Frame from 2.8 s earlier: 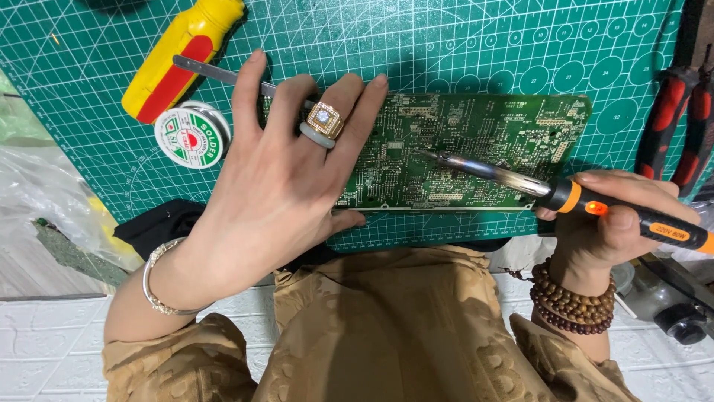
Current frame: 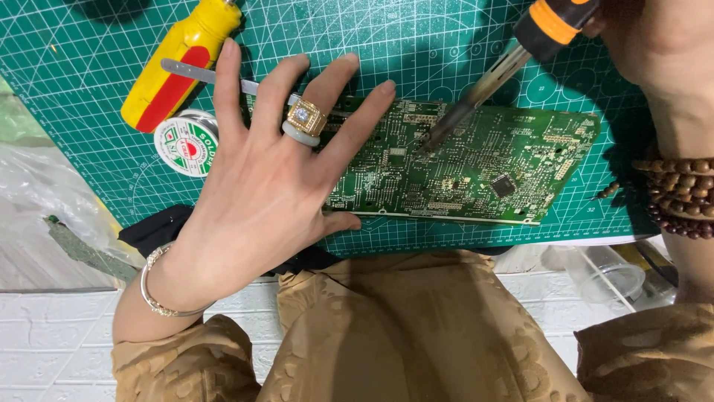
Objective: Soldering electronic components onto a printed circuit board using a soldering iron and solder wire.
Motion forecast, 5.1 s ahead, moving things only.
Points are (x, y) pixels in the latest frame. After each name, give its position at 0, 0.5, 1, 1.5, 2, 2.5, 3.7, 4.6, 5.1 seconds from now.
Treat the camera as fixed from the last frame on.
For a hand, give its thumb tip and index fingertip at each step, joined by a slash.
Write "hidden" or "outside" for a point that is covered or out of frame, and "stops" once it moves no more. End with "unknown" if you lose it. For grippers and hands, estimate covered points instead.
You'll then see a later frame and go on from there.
black and orange soldering iron: hidden hidden outside (567, 208) (567, 205) (566, 206) (553, 200) (554, 205) (559, 199)
left hand: (352, 221)/(383, 87) (353, 224)/(384, 87) (364, 177)/(365, 149) (358, 155)/(347, 159) (360, 155)/(355, 155) (357, 171)/(371, 155) (384, 159)/(386, 156) (390, 161)/(382, 161) (392, 168)/(375, 173)

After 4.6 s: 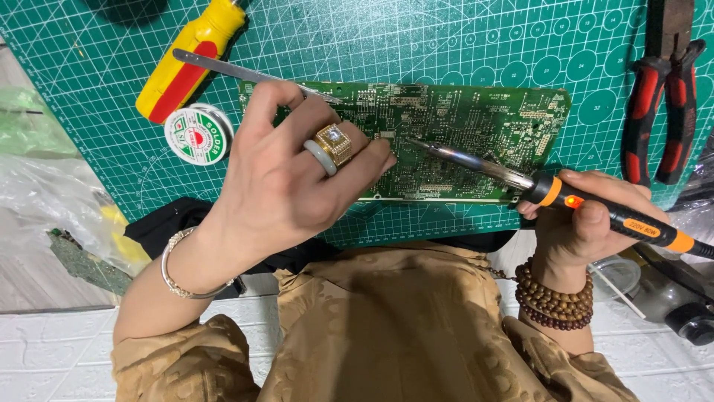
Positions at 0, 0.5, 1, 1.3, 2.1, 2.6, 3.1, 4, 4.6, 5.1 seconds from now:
left hand: (388, 141)/(380, 139) (390, 148)/(374, 151) (388, 153)/(384, 148) (385, 144)/(384, 138) (372, 142)/(387, 141) (374, 140)/(388, 141) (373, 142)/(387, 144) stops
right hand: (590, 216)/(572, 181) (603, 210)/(578, 175) (601, 208)/(576, 170) (600, 208)/(576, 171) (597, 207)/(573, 174) (596, 209)/(573, 174) (594, 211)/(570, 172) (599, 205)/(572, 170) (599, 206)/(572, 171) (607, 207)/(578, 173)

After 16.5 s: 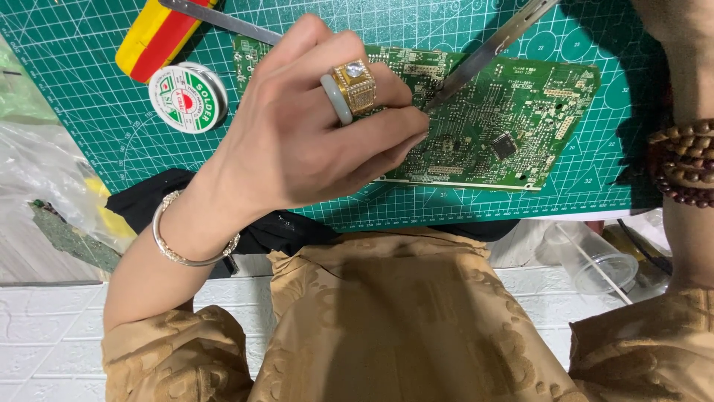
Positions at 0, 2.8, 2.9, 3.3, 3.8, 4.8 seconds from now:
left hand: (409, 117)/(412, 118) (400, 128)/(391, 130) (400, 128)/(393, 128) (394, 127)/(391, 122) (389, 125)/(389, 120) (385, 118)/(383, 119)

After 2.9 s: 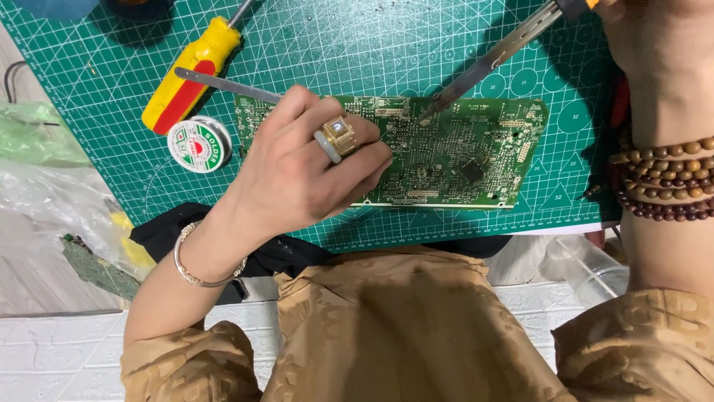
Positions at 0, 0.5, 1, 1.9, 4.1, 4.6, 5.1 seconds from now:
left hand: (385, 147)/(379, 147) (381, 146)/(378, 142) (375, 145)/(374, 141) (373, 139)/(370, 140) (375, 140)/(372, 141) (377, 144)/(376, 144) (370, 148)/(365, 138)

